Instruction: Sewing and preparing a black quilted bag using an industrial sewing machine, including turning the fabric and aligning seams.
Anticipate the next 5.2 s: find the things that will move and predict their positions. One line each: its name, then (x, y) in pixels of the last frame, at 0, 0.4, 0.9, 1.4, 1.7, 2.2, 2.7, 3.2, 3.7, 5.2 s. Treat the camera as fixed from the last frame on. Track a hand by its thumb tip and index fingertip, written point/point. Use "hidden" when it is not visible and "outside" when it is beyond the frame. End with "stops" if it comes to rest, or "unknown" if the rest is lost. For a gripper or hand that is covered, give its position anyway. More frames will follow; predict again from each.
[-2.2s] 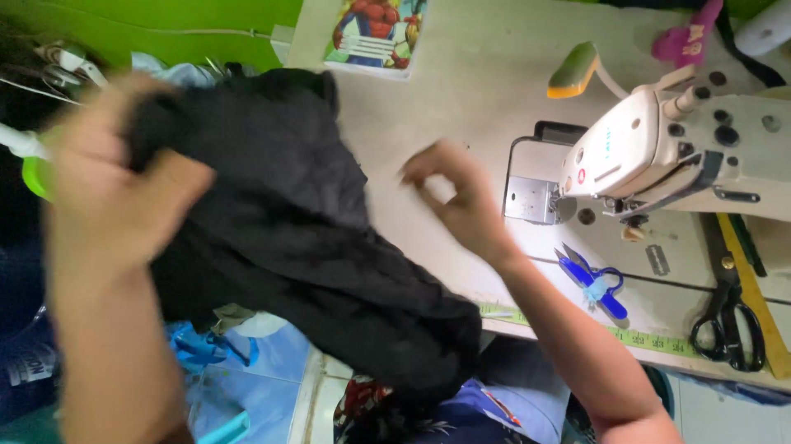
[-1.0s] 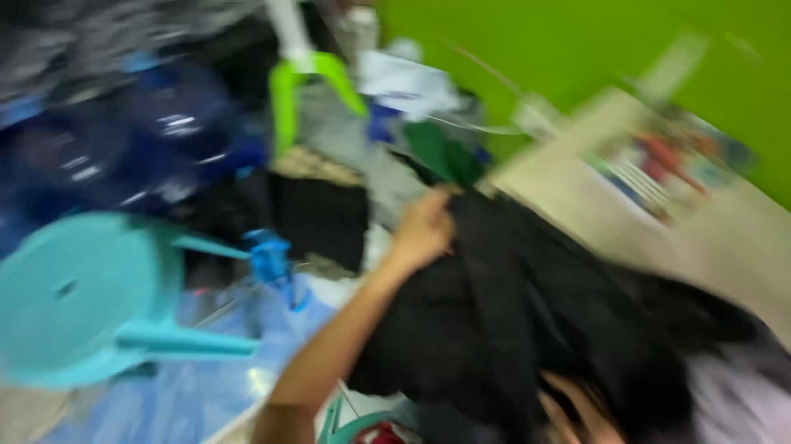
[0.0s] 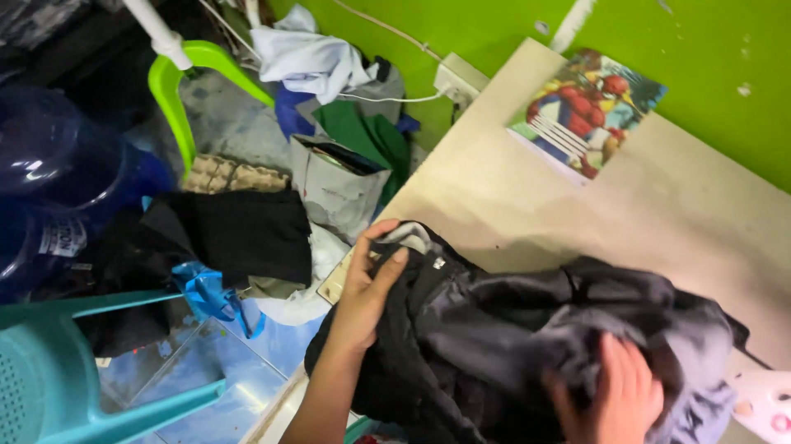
black quilted bag: (519, 352) (523, 359) (512, 354) (518, 361) (548, 374) (580, 409) outside outside outside outside
left hand: (402, 250)/(394, 223) (370, 270)/(342, 232) (372, 276)/(340, 236) (358, 334)/(350, 277) (398, 400)/(399, 343) outside outside outside outside (485, 310)/(516, 287)
right hand: (559, 364)/(611, 328) (612, 377)/(617, 355) outside outside (473, 395)/(491, 377) (657, 440)/(647, 428) outside (581, 439)/(611, 413) outside outside

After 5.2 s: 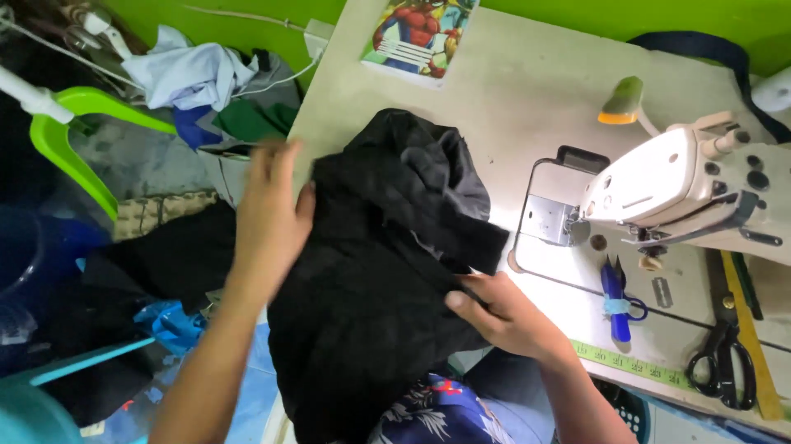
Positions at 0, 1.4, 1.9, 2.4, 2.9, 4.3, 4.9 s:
black quilted bag: (377, 277) (248, 285) (321, 249) (375, 200) (375, 179) (408, 183) (436, 180)
right hand: (449, 295)/(477, 311) (369, 253)/(367, 237) (569, 205)/(550, 194) (435, 269)/(447, 233) (521, 160)/(523, 170) (524, 249)/(519, 258) (466, 228)/(459, 250)

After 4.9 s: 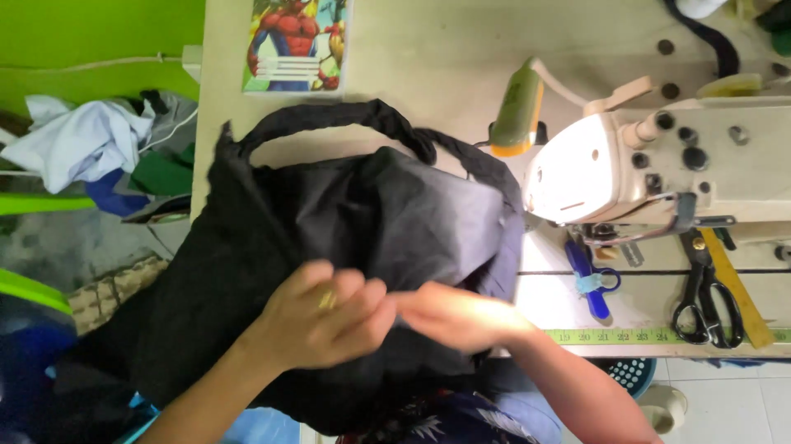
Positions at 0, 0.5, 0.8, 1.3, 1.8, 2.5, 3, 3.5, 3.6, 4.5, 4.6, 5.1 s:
black quilted bag: (340, 265) (339, 276) (346, 282) (342, 279) (340, 277) (357, 270) (334, 268) (321, 271) (324, 279) (313, 276) (316, 276) (378, 292)
black zipper tape strip: hidden (406, 261) (388, 248) (369, 217) (384, 228) (372, 223) (346, 229) (346, 235) (348, 238) (339, 238) (342, 241) (384, 265)
left hand: (381, 311)/(381, 308) (388, 257)/(386, 254) (334, 242)/(339, 225) (290, 183)/(289, 182) (282, 178)/(278, 169) (496, 313)/(492, 286) (457, 306)/(452, 301) (474, 319)/(456, 309) (472, 314)/(454, 303) (474, 313)/(463, 317) (442, 301)/(434, 310) (177, 229)/(178, 236)
right hand: (393, 308)/(396, 326) (429, 289)/(430, 297) (446, 284)/(443, 295) (436, 266)/(433, 256) (620, 321)/(604, 325) (643, 362)/(643, 359) (489, 321)/(486, 289) (479, 317)/(483, 322) (483, 322)/(480, 328) (487, 318)/(485, 322) (499, 316)/(499, 319) (558, 323)/(567, 305)

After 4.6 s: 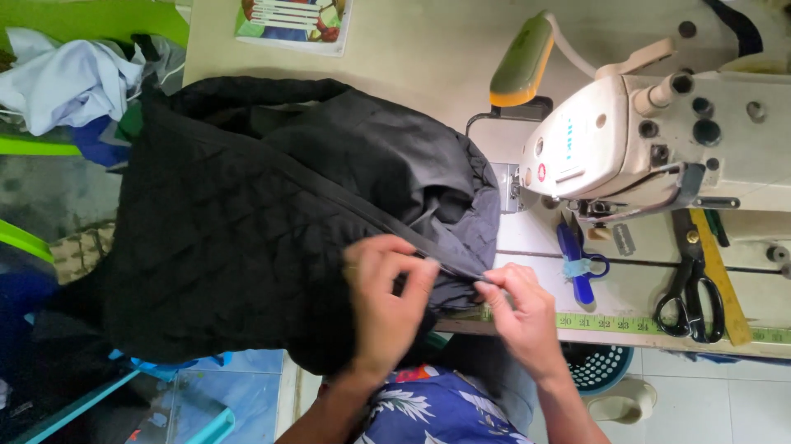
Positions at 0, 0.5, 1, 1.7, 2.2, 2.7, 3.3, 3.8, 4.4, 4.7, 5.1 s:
black quilted bag: (297, 228) (362, 251) (298, 265) (312, 254) (321, 259) (313, 261) (325, 264) (395, 263) stops
blue thread snips: (576, 265) (576, 265) (576, 265) (576, 265) (576, 265) (576, 265) (576, 265) (576, 265) (543, 307) (415, 346) (404, 319)
black zipper tape strip: (328, 194) (370, 223) (360, 278) (383, 287) (402, 292) (391, 291) (336, 275) (394, 309) (394, 316) (396, 298) (395, 285)
left hand: (426, 263)/(417, 272) (153, 166)/(154, 175) (201, 212)/(194, 216) (242, 205)/(238, 211) (254, 210)/(249, 217) (258, 216)/(255, 219) (312, 248)/(323, 236) (410, 248)/(411, 254) (390, 234)/(383, 241) (389, 229)/(383, 234) (376, 221)/(375, 227)
right hand: (484, 286)/(484, 290) (543, 298)/(555, 281) (213, 225)/(224, 207) (282, 200)/(279, 204) (304, 207)/(306, 211) (290, 215)/(295, 220) (367, 250)/(370, 242) (565, 284)/(568, 290) (562, 302)/(570, 302) (483, 270)/(484, 271) (396, 330)/(410, 304)

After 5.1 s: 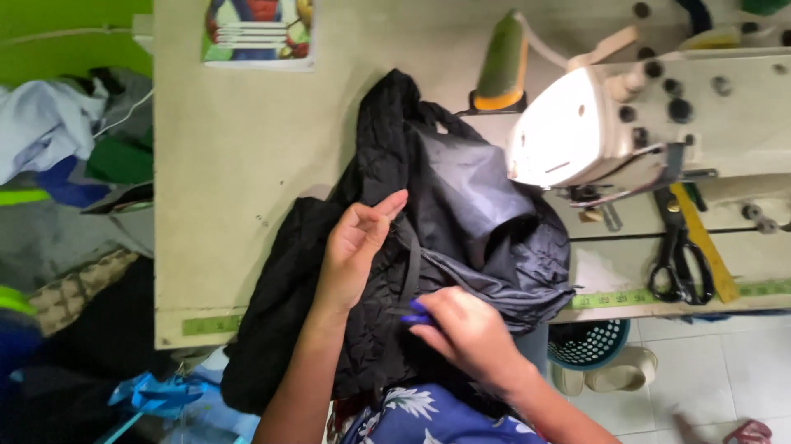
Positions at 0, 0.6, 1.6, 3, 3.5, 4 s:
black quilted bag: (402, 259) (399, 262) (389, 260) (390, 254) (379, 261) (379, 261)
blue thread snips: (421, 313) (484, 263) (606, 259) stops
black zipper tape strip: (409, 281) (399, 304) hidden (448, 333) (584, 357) outside
left hand: (383, 221)/(382, 227) (378, 226)/(375, 231) (275, 208)/(278, 191) (166, 199)/(172, 192) (287, 290)/(318, 290) (592, 413)/(610, 365)
right hand: (414, 326)/(424, 298) (472, 270)/(487, 244) (290, 224)/(295, 199) (578, 304)/(557, 295) (704, 327)/(683, 333) outside

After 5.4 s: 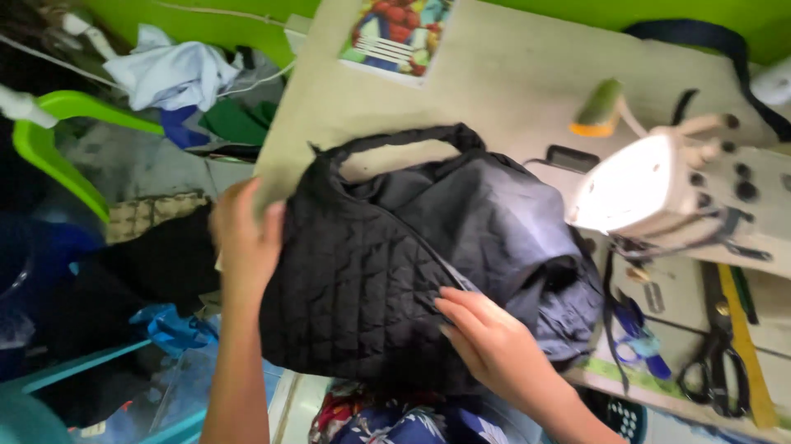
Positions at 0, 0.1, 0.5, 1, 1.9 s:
black quilted bag: (426, 271) (415, 271) (413, 253) (432, 244) (390, 279)
left hand: (275, 204)/(259, 182) (203, 250)/(188, 234) (244, 307)/(254, 290) (349, 267)/(328, 225) (407, 265)/(397, 236)
right hand: (445, 330)/(438, 306) (415, 309)/(411, 279) (394, 323)/(392, 303) (472, 225)/(472, 217) (416, 332)/(414, 324)

